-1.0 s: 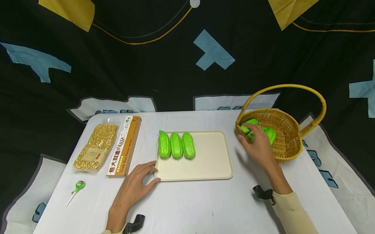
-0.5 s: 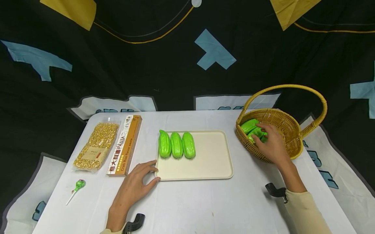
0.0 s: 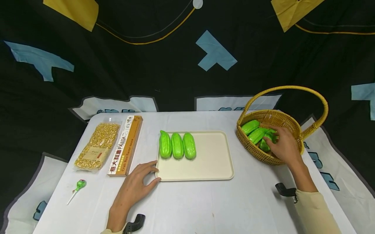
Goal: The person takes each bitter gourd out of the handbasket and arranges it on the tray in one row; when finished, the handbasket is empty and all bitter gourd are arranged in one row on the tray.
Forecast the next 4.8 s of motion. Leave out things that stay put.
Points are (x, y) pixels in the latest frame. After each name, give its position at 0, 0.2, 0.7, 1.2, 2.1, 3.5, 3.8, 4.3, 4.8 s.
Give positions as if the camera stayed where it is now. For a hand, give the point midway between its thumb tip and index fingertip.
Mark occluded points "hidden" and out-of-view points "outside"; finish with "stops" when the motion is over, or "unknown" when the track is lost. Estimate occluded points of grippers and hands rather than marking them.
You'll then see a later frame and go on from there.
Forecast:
green bitter gourd: (267, 141) (267, 141) (268, 140) (269, 141) (274, 135) (246, 139) (240, 141) (229, 142) (220, 145)
right hand: (261, 133) (263, 134) (265, 134) (264, 134) (268, 129) (239, 134) (232, 136) (223, 137) (213, 140)

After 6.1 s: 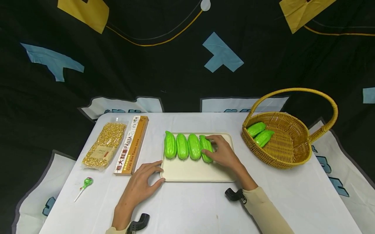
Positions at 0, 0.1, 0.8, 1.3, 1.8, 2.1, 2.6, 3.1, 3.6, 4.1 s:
right hand: (200, 144) (199, 144) (203, 141) (217, 134) (230, 132) (240, 131) (250, 131) (256, 132) (260, 131) (261, 133)

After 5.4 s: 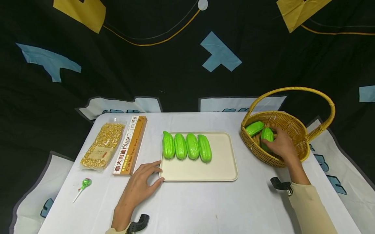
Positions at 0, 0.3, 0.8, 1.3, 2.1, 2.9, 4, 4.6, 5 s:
green bitter gourd: (267, 139) (270, 139) (271, 136) (269, 135) (257, 139) (243, 142) (222, 149) (218, 150) (217, 151)
right hand: (262, 134) (265, 133) (265, 130) (264, 130) (252, 134) (237, 138) (217, 145) (212, 145) (211, 146)

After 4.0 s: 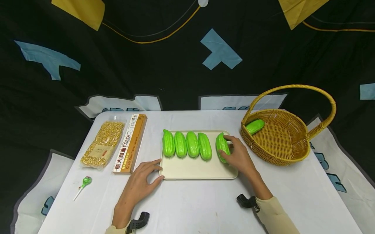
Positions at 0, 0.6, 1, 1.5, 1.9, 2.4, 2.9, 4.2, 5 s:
right hand: (218, 143) (212, 144) (211, 144) (213, 144) (220, 141) (234, 132) (248, 126) (251, 124) (248, 124)

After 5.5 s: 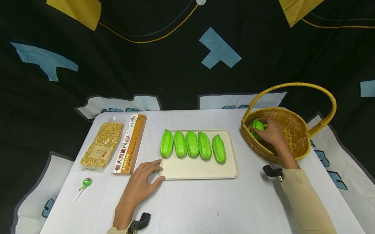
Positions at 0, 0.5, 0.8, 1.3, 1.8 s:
green bitter gourd: (258, 128) (261, 129) (262, 128) (257, 131) (247, 136)
right hand: (251, 124) (255, 124) (257, 123) (253, 127) (241, 133)

